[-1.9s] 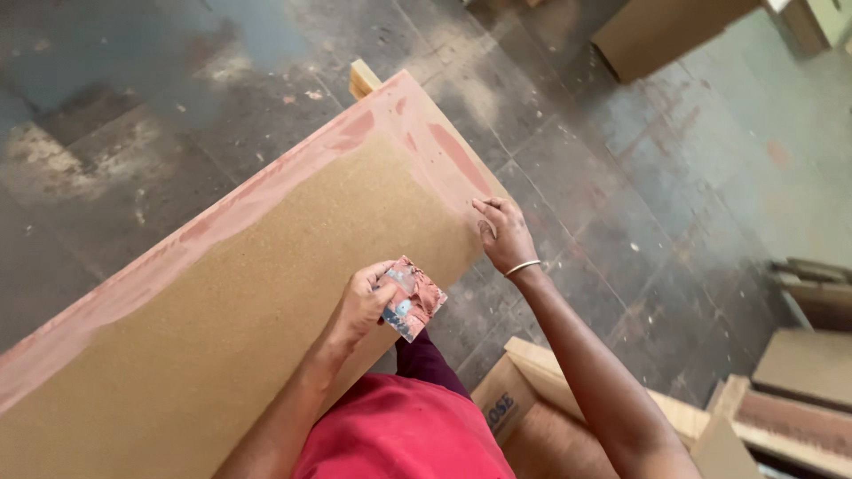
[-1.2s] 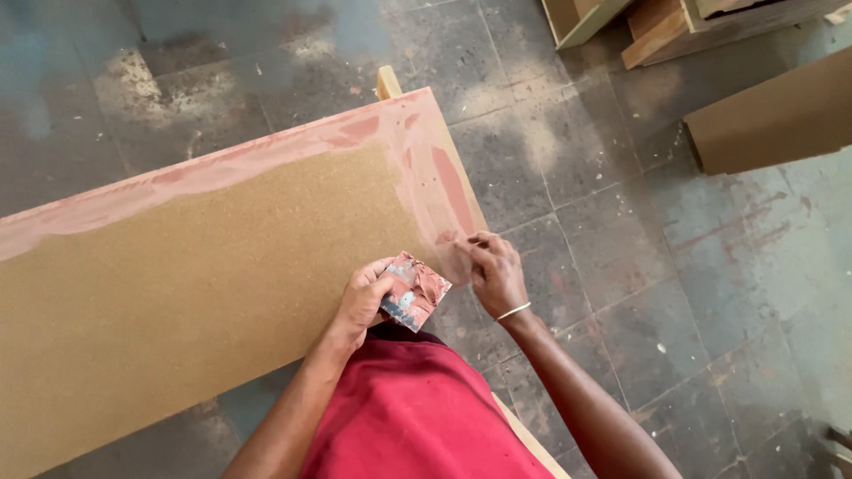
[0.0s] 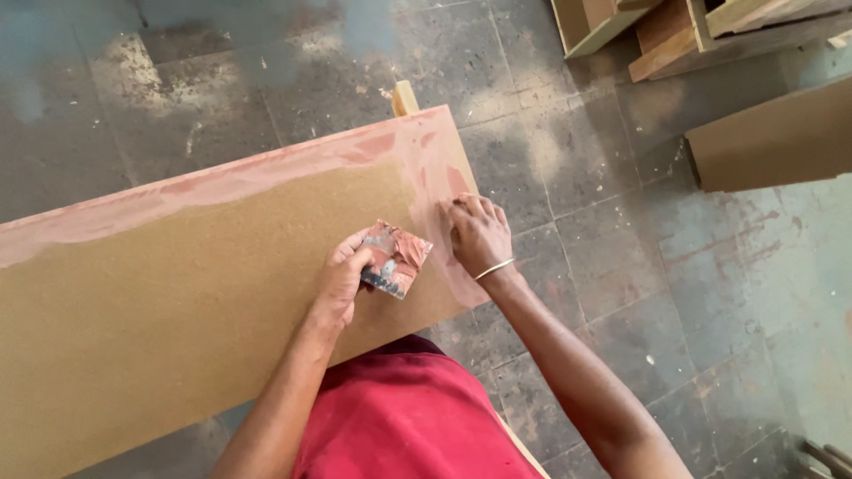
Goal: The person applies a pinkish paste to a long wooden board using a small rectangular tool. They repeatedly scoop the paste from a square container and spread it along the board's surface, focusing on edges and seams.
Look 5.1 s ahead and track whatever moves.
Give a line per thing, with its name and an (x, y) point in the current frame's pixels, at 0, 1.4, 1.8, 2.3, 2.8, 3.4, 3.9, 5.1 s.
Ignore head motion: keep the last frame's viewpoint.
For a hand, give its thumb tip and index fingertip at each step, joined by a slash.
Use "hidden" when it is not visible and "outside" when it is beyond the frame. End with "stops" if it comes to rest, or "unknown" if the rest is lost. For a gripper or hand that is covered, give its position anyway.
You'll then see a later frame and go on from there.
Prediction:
small rectangular metal putty scraper: (394, 258) (368, 244) (377, 226) (373, 227) (364, 239) (376, 339) (345, 426) outside
left hand: (370, 253)/(384, 230) (346, 232)/(366, 219) (353, 209)/(371, 196) (354, 212)/(372, 200) (342, 228)/(361, 213) (347, 334)/(381, 291) (310, 434)/(331, 377) outside
right hand: (457, 227)/(442, 205) (466, 223)/(444, 200) (419, 166)/(409, 139) (439, 173)/(419, 140) (426, 167)/(394, 138) (446, 284)/(382, 289) (385, 378)/(328, 370) outside

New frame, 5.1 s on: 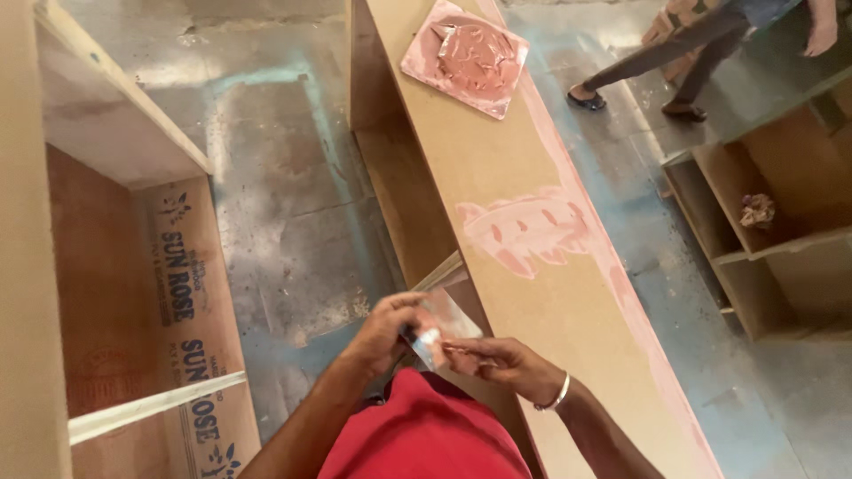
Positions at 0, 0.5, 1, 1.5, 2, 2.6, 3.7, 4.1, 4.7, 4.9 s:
small rectangular metal putty scraper: (441, 330) (379, 158) (422, 70) (482, 41) (453, 10) (431, 13) outside outside outside outside
left hand: (418, 316)/(430, 301) (360, 158)/(374, 145) (408, 55)/(434, 64) (464, 45)/(471, 52) outside outside outside outside outside outside/(245, 2)
right hand: (480, 378)/(446, 345) (532, 95)/(527, 52) (460, 84)/(463, 48) (473, 40)/(471, 52) (443, 12)/(456, 14) (432, 13)/(436, 20) (439, 0)/outside outside outside outside

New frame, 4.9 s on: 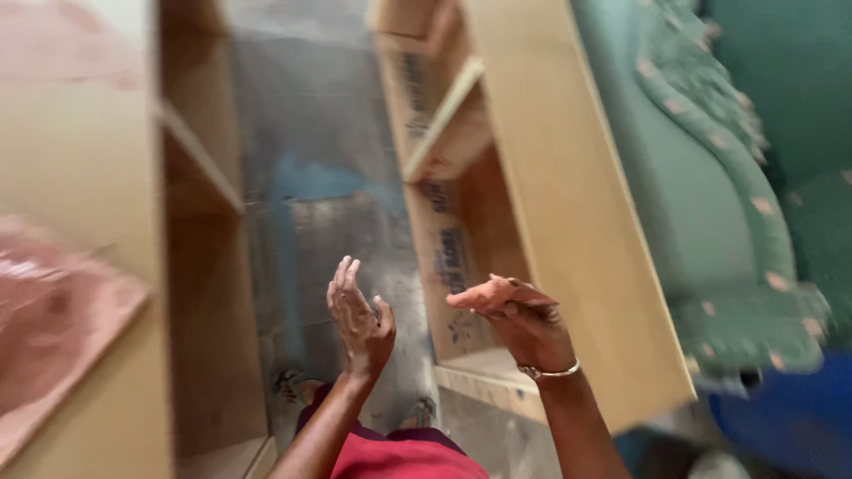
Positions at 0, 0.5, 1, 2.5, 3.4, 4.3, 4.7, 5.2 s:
small rectangular metal putty scraper: (487, 294) (705, 397) (673, 395) (712, 372) (686, 376) (695, 388) (653, 381) (623, 394)
left hand: (376, 297)/(354, 260) (613, 348)/(625, 316) (658, 331)/(675, 309) (677, 336)/(685, 318) (670, 327)/(681, 316) stops
right hand: (506, 307)/(490, 298) (703, 400)/(700, 380) (675, 408)/(669, 393) (711, 389)/(706, 374) (671, 385)/(676, 375) (698, 399)/(694, 387) (648, 388)/(644, 383) (620, 410)/(622, 382)

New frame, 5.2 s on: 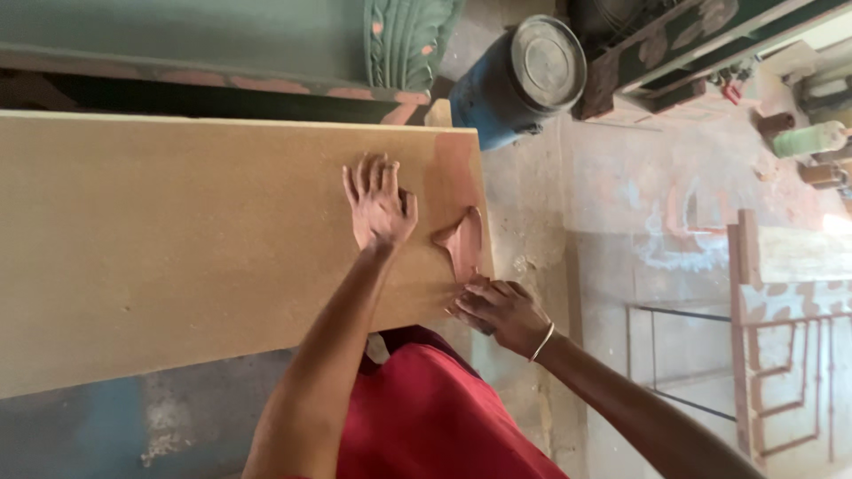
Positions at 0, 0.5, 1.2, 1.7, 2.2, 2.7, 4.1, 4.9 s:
small rectangular metal putty scraper: (466, 303) (470, 269) (462, 305) (477, 244) (476, 224) (457, 163) (451, 142) (474, 138)
right hand: (480, 316)/(454, 301) (478, 289)/(461, 271) (474, 315)/(464, 305) (485, 261)/(470, 240) (482, 237)/(476, 233) (478, 174)/(460, 157) (469, 161)/(454, 150) (481, 151)/(476, 135)

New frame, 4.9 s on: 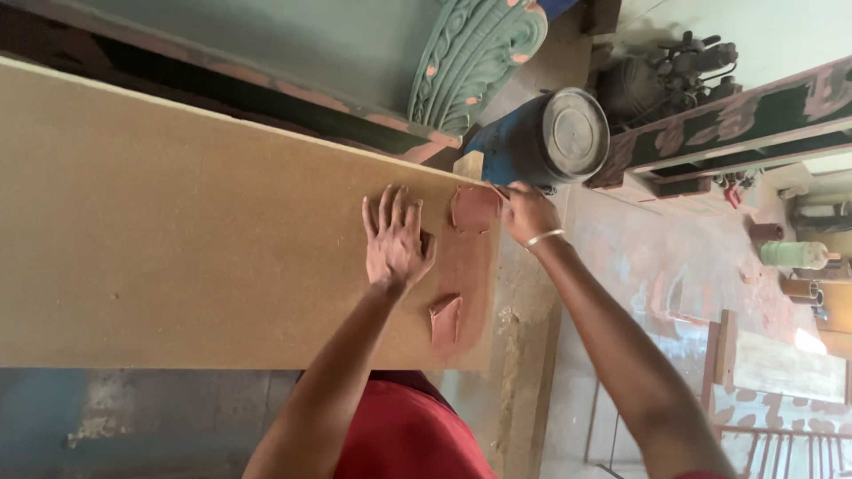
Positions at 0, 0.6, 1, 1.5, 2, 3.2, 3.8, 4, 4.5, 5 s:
small rectangular metal putty scraper: (501, 194) (485, 193) (471, 280) (442, 352) (456, 357) (490, 197) (434, 354) (456, 365) (433, 369) (329, 367)
left hand: (425, 238)/(414, 204) (422, 235)/(412, 197) (425, 240)/(416, 204) (421, 236)/(415, 201) (420, 233)/(416, 200) (422, 242)/(416, 205) (421, 242)/(422, 209) (400, 260)/(416, 230) (340, 287)/(357, 256) (325, 283)/(343, 252)
right hand: (505, 208)/(503, 191) (494, 201)/(484, 190) (483, 295)/(469, 282) (459, 365)/(444, 352) (470, 370)/(452, 347) (502, 207)/(498, 198) (444, 368)/(431, 350) (463, 378)/(454, 352) (418, 382)/(430, 364) (331, 378)/(334, 373)

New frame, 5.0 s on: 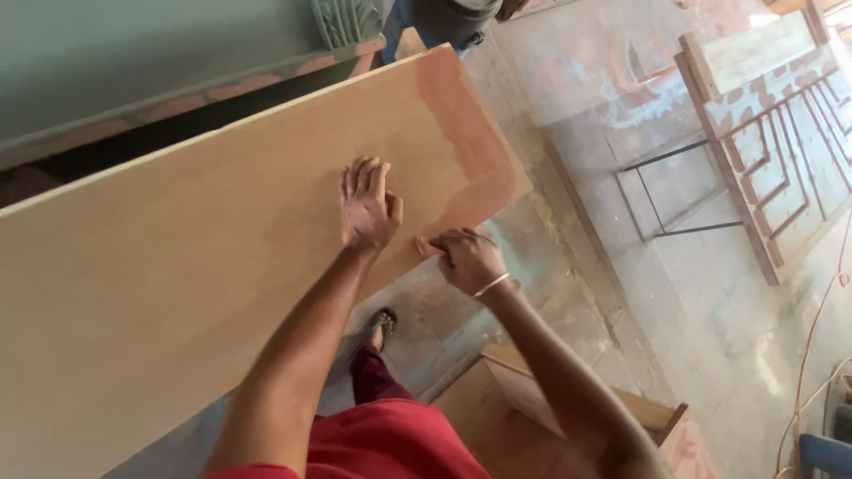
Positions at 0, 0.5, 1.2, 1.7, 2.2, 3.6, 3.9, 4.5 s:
small rectangular metal putty scraper: (433, 246) (17, 341) outside outside outside outside outside outside
left hand: (386, 194)/(382, 163) outside outside outside outside outside outside outside
right hand: (440, 250)/(439, 249) (57, 341)/(7, 323) outside outside outside outside outside outside

